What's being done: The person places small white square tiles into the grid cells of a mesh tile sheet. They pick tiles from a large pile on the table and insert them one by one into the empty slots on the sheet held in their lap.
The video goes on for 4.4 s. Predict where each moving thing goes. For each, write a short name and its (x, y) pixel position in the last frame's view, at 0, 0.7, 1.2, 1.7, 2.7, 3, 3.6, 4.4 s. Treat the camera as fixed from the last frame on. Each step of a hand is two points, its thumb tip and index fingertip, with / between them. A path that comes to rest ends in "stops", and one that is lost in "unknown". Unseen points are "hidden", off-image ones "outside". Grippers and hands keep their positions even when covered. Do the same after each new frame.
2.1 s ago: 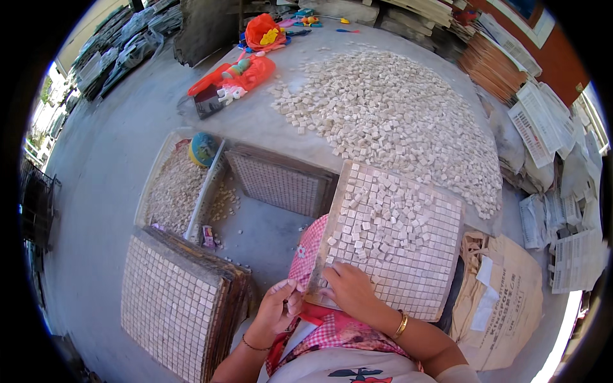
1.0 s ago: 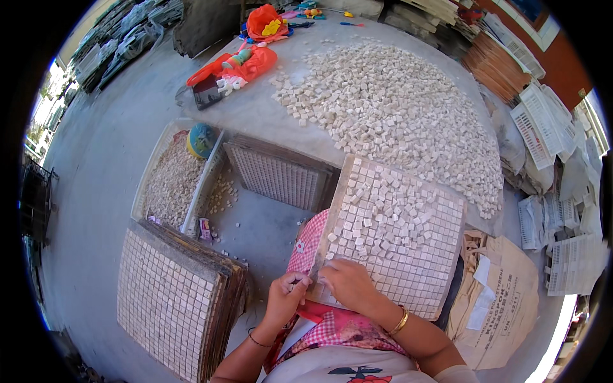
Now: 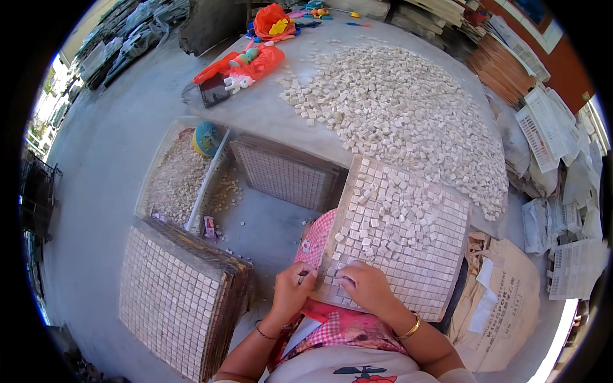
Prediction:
left hand: (313, 274)/(312, 275) (317, 276)/(312, 275) (325, 275)/(310, 278) (306, 267)/(310, 277) (317, 278)/(319, 284) (316, 279)/(318, 285) (313, 276)/(315, 281) (327, 291)/(332, 282)
right hand: (340, 282)/(342, 279) (334, 289)/(340, 281) (338, 289)/(340, 278) (363, 267)/(352, 268) (340, 285)/(340, 278) (339, 284)/(336, 273) (336, 283)/(334, 276) (349, 281)/(347, 275)

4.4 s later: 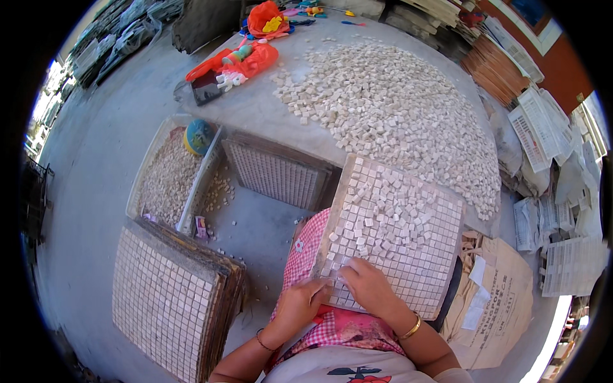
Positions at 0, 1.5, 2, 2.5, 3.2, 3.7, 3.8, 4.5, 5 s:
handful of small white tiles: hidden hidden (309, 241) (303, 248) (294, 258) (296, 260) (299, 265) (304, 266) (298, 273)
left hand: (322, 291)/(327, 282) (329, 258)/(321, 254) (323, 242)/(319, 241) (331, 245)/(327, 236) (296, 240)/(304, 248) (311, 258)/(313, 261) (315, 263)/(315, 263) (317, 264)/(313, 266) (312, 267)/(311, 276)
right hand: (344, 281)/(342, 275) (358, 247)/(361, 239) (342, 263)/(346, 251) (343, 267)/(344, 259) (355, 232)/(363, 224) (332, 271)/(333, 259) (339, 267)/(341, 254) (359, 252)/(367, 244) (345, 284)/(348, 279)

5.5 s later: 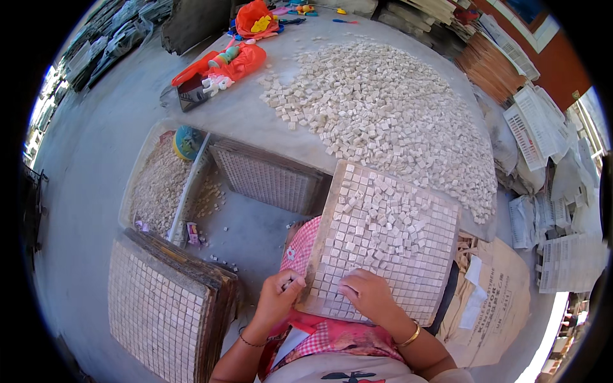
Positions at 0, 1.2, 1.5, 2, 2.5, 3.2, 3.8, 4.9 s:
handful of small white tiles: (286, 284) (282, 284) (298, 306) (296, 307) (290, 306) (311, 321) (290, 315) hidden
left hand: (302, 278)/(303, 287) (297, 281)/(299, 287) (312, 302)/(314, 302) (311, 306)/(312, 304) (306, 303)/(306, 304) (323, 317)/(327, 323) (294, 293)/(302, 304) (320, 328)/(336, 312)
right hand: (345, 287)/(347, 282) (332, 308)/(336, 302) (354, 303)/(357, 297) (336, 316)/(340, 312) (337, 315)/(340, 312) (357, 308)/(361, 299) (338, 317)/(342, 306) (350, 297)/(353, 291)

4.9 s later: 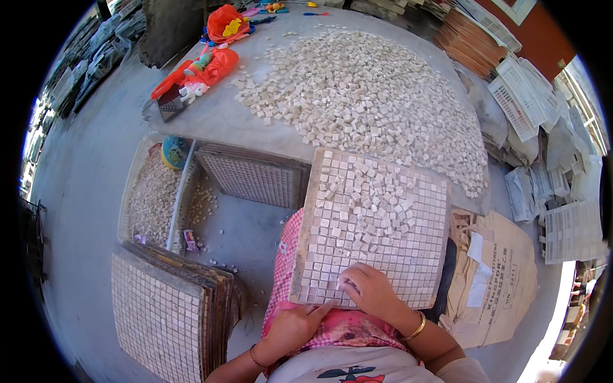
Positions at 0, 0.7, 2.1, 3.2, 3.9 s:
handful of small white tiles: hidden (316, 322) (299, 318) (320, 322) (307, 312)
left hand: (318, 319)/(332, 302) (322, 303)/(335, 310) (301, 304)/(310, 298) (325, 302)/(330, 313) (310, 291)/(316, 303)
right hand: (344, 285)/(346, 278) (349, 304)/(350, 295) (362, 292)/(361, 286) (374, 268)/(378, 256) (360, 297)/(361, 292)

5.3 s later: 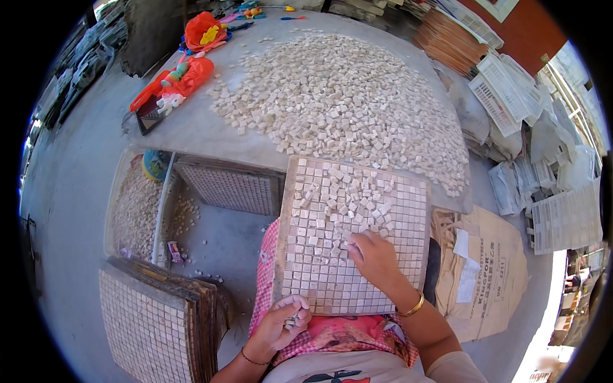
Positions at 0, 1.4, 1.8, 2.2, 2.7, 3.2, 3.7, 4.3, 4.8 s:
handful of small white tiles: (291, 321) (292, 321) (318, 299) (317, 288) (315, 273) (328, 285) (273, 290) (297, 286) (223, 258)
left hand: (295, 302)/(304, 306) (295, 303)/(303, 307) (325, 278)/(340, 280) (330, 261)/(330, 253) (324, 249)/(327, 256) (326, 264)/(337, 271) (266, 270)/(280, 273) (292, 265)/(312, 262) (217, 237)/(224, 236)
right hand: (350, 250)/(354, 244) (349, 253)/(350, 248) (347, 255)/(348, 249) (348, 256)/(346, 248) (355, 249)/(355, 243) (343, 273)/(344, 260) (350, 252)/(352, 246) (343, 247)/(343, 242) (342, 278)/(345, 267)

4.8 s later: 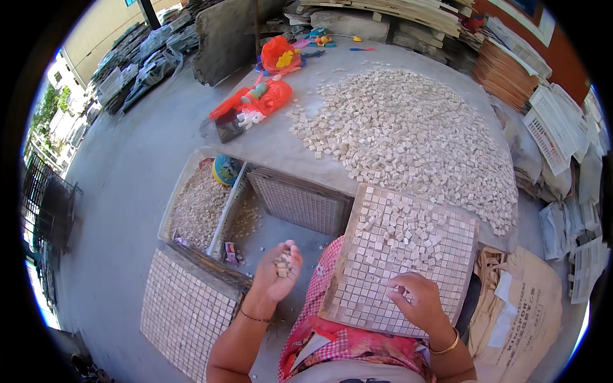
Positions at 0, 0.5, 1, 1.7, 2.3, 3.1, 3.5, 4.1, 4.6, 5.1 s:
few small white tiles: hidden hidden hidden (346, 261) (349, 284) (331, 270) (322, 261) hidden hidden (317, 258)
small white square tile: hidden hidden hidden (417, 293) (372, 281) (413, 291) (403, 297) (371, 267) hidden hidden
left hand: (281, 244)/(288, 244) (309, 250)/(309, 238) (374, 293)/(381, 283) (347, 256)/(350, 257) (358, 284)/(362, 277) (368, 278)/(370, 272) (319, 248)/(324, 250) (350, 276)/(350, 265) (352, 274)/(351, 268) (316, 251)/(320, 247)
right hand: (388, 295)/(391, 286) (391, 293)/(393, 286) (386, 292)/(391, 286) (405, 297)/(405, 291) (372, 287)/(376, 281) (411, 293)/(413, 288) (392, 301)/(391, 297) (371, 273)/(374, 261) (370, 281)/(372, 273) (359, 272)/(364, 261)

